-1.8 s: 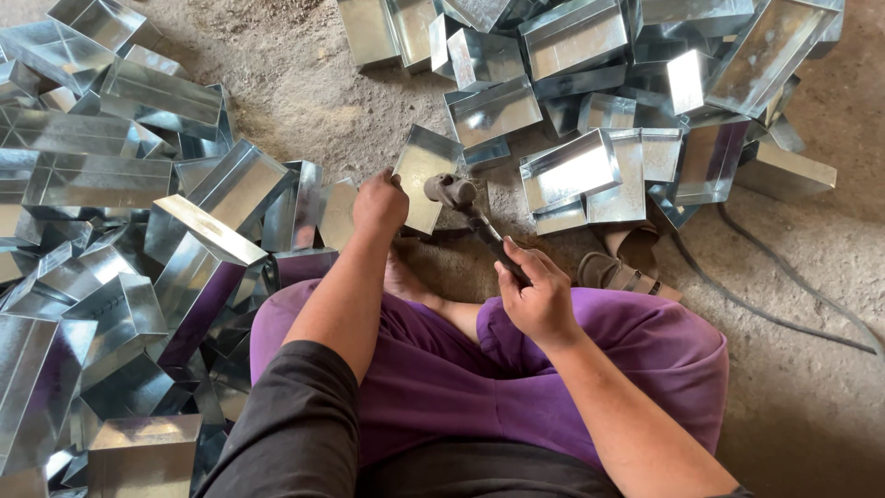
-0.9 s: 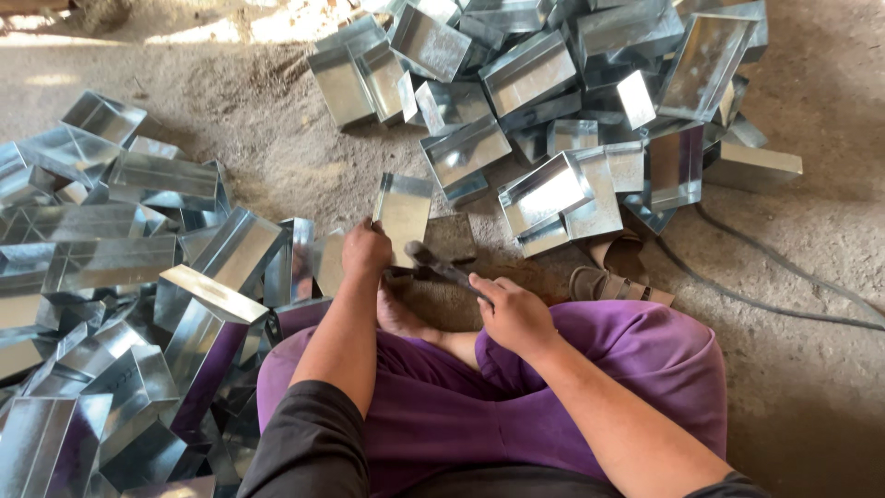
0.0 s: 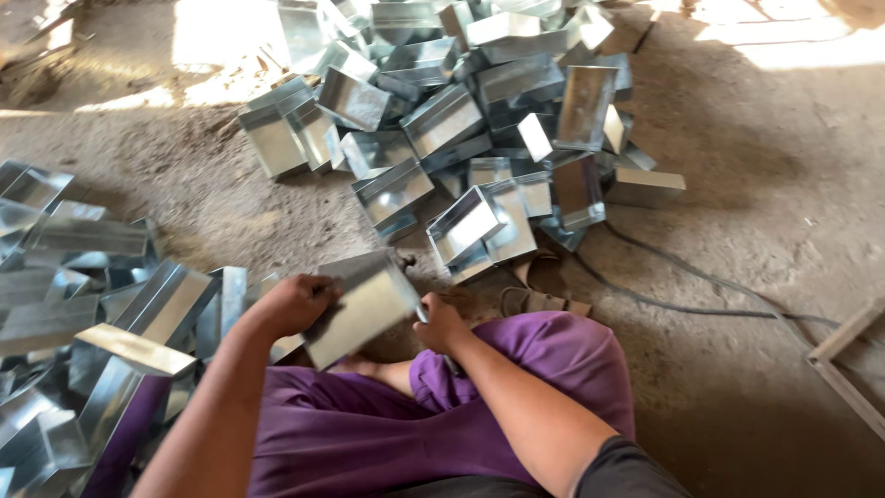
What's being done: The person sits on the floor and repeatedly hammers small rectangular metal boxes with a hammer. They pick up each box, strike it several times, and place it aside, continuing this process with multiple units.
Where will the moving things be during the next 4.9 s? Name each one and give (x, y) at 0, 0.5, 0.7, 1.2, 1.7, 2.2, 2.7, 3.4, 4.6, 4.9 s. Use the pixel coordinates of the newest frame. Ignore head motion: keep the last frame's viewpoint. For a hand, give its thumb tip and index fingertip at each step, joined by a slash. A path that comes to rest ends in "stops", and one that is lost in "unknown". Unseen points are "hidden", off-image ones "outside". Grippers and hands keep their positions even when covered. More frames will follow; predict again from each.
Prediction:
ball-peen hammer: (422, 313) (418, 310) (418, 311) (441, 303) (439, 303) (445, 273) (452, 260) (435, 267) (550, 184) (490, 208)
rectangular sheet-metal box: (362, 311) (541, 50) (549, 41) stops
rectangular sheet-metal box: hidden hidden hidden (103, 349) (131, 331) (350, 255) (382, 281) (355, 248) (366, 221) (376, 213)
left hand: (341, 293)/(341, 283) (481, 115)/(460, 97) (434, 247)/(421, 228) (174, 315)/(153, 314) (174, 325)/(162, 333) (308, 284)/(318, 274) (380, 325)/(385, 244) (372, 282)/(345, 219) (391, 260)/(339, 209) (398, 255)/(343, 202)
right hand: (421, 326)/(425, 300) (416, 330)/(423, 299) (415, 330)/(427, 296) (436, 322)/(446, 289) (436, 324)/(436, 303) (443, 297)/(444, 274) (453, 285)/(461, 255) (456, 297)/(450, 267) (527, 243)/(551, 201) (480, 250)/(479, 227)

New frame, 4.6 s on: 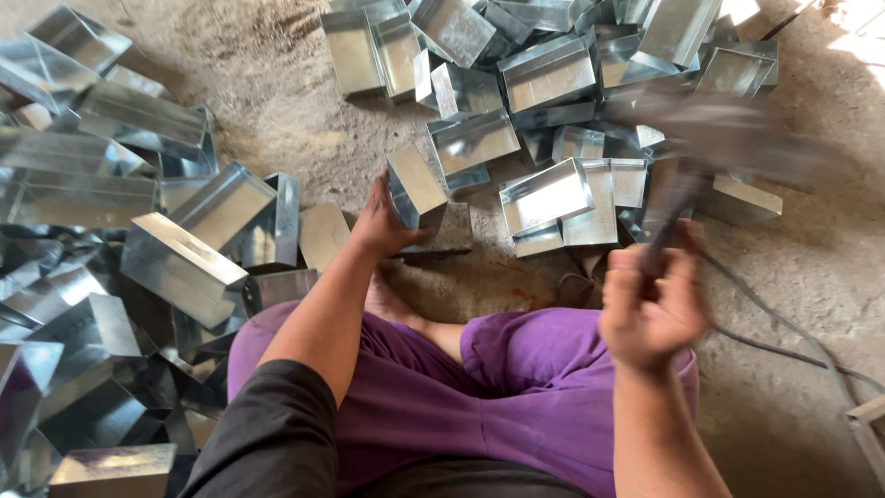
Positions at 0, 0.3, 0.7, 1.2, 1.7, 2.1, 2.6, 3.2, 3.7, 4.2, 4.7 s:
ball-peen hammer: (678, 201) (587, 211) (507, 229) (545, 222) (536, 226) (712, 161) (474, 201) (549, 205) (515, 230) (508, 236) (517, 225)
rectangular sheet-metal box: (415, 187) (427, 180) (428, 183) (414, 204) (423, 225) (457, 212) (459, 215) (398, 217) (399, 222) (405, 227) (395, 221)
left hand: (432, 233)/(384, 166) (440, 228)/(390, 160) (439, 228)/(393, 161) (420, 253)/(397, 173) (399, 211)/(399, 204) (428, 214)/(423, 182) (432, 216)/(428, 185) (404, 204)/(422, 196) (390, 195)/(395, 188) (389, 239)/(391, 184) (394, 210)/(407, 200)
right hand: (628, 261)/(675, 221) (562, 254)/(572, 230) (522, 266)/(530, 224) (539, 267)/(553, 235) (536, 272)/(550, 238) (645, 241)/(695, 201) (492, 240)/(497, 197) (543, 246)/(548, 229) (517, 266)/(526, 244) (513, 270)/(523, 246) (517, 261)/(528, 239)

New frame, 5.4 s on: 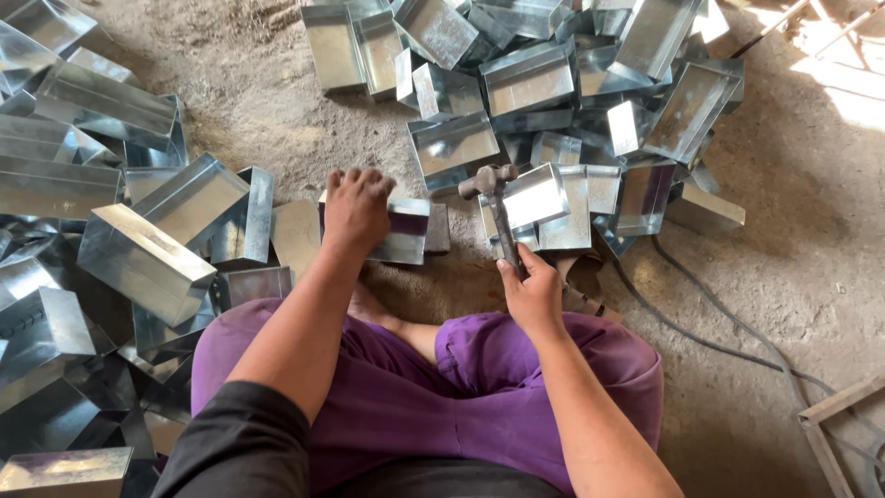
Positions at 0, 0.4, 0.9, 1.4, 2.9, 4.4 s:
ball-peen hammer: (502, 225) (511, 230) (527, 230) (462, 241) (495, 258) (468, 276)
rectangular sheet-metal box: (380, 228) (387, 217) (381, 231) (355, 247) outside outside
left hand: (374, 198)/(389, 187) (396, 263)/(393, 180) (387, 258)/(366, 184) (368, 243)/(338, 218) (451, 247)/(443, 210) (109, 236)/(18, 205)
right hand: (500, 260)/(505, 248) (510, 272)/(516, 254) (527, 265)/(531, 252) (472, 277)/(476, 259) (469, 281)/(466, 269) (494, 252)/(500, 231)

